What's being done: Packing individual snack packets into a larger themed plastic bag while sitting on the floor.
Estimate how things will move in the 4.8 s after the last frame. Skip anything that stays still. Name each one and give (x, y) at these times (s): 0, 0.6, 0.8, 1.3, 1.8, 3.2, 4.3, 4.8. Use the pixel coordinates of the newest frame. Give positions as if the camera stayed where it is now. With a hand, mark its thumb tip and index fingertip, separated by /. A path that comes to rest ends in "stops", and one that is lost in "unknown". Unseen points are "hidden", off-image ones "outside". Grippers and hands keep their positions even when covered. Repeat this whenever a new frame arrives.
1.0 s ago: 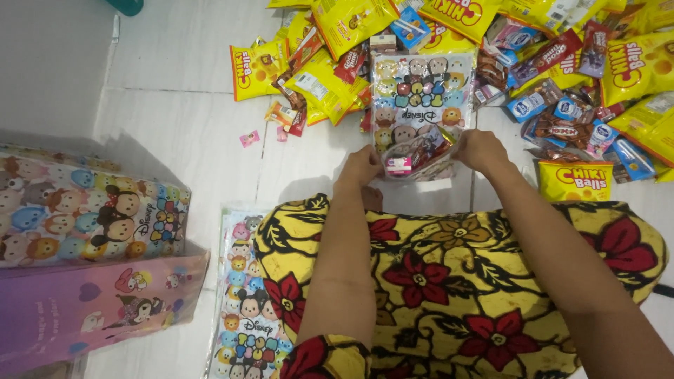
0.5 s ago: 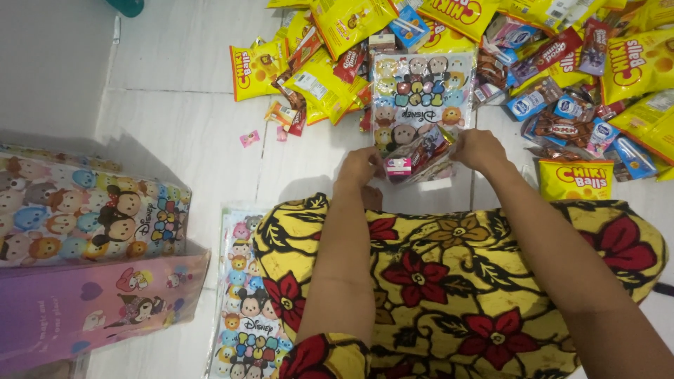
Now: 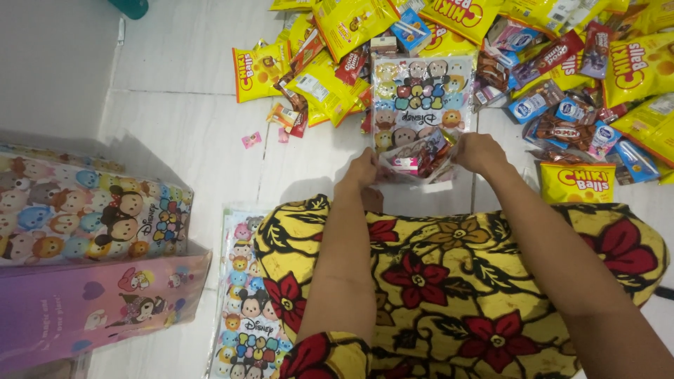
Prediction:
Disney Tsum Tsum plastic bag: (420, 117) (417, 113) (416, 113) (432, 98) (438, 98) (434, 97) (451, 42) (456, 38)
left hand: (371, 166)/(376, 165) (374, 168)/(377, 161) (368, 164)/(373, 163) (363, 137)/(366, 134) (362, 102)/(368, 91) (392, 151)/(369, 130) (411, 126)/(399, 104) (400, 93)/(390, 77)
right hand: (452, 160)/(460, 155) (446, 159)/(451, 155) (444, 157)/(450, 151) (464, 123)/(472, 120) (516, 81)/(521, 79) (427, 165)/(435, 146) (458, 129)/(466, 99) (446, 122)/(449, 91)

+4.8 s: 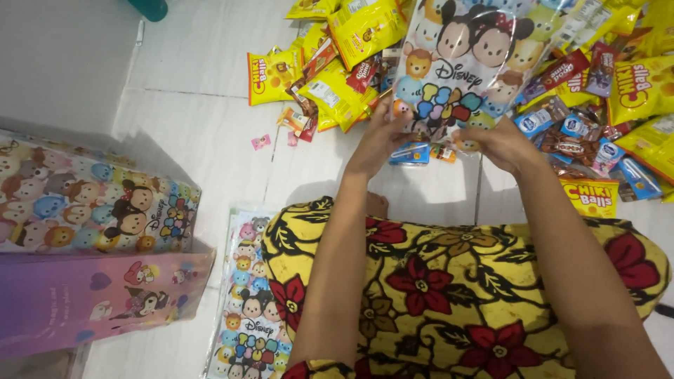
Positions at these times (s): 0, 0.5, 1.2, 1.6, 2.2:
Disney Tsum Tsum plastic bag: (472, 57) (450, 39) (441, 45) (440, 58) (462, 55)
left hand: (416, 107)/(406, 90) (436, 125)/(421, 91) (421, 100)/(415, 90) (448, 121)/(431, 93) (424, 102)/(414, 86)
right hand: (458, 136)/(461, 106) (540, 122)/(495, 102) (451, 135)/(459, 124) (439, 137)/(441, 121) (464, 118)/(469, 117)

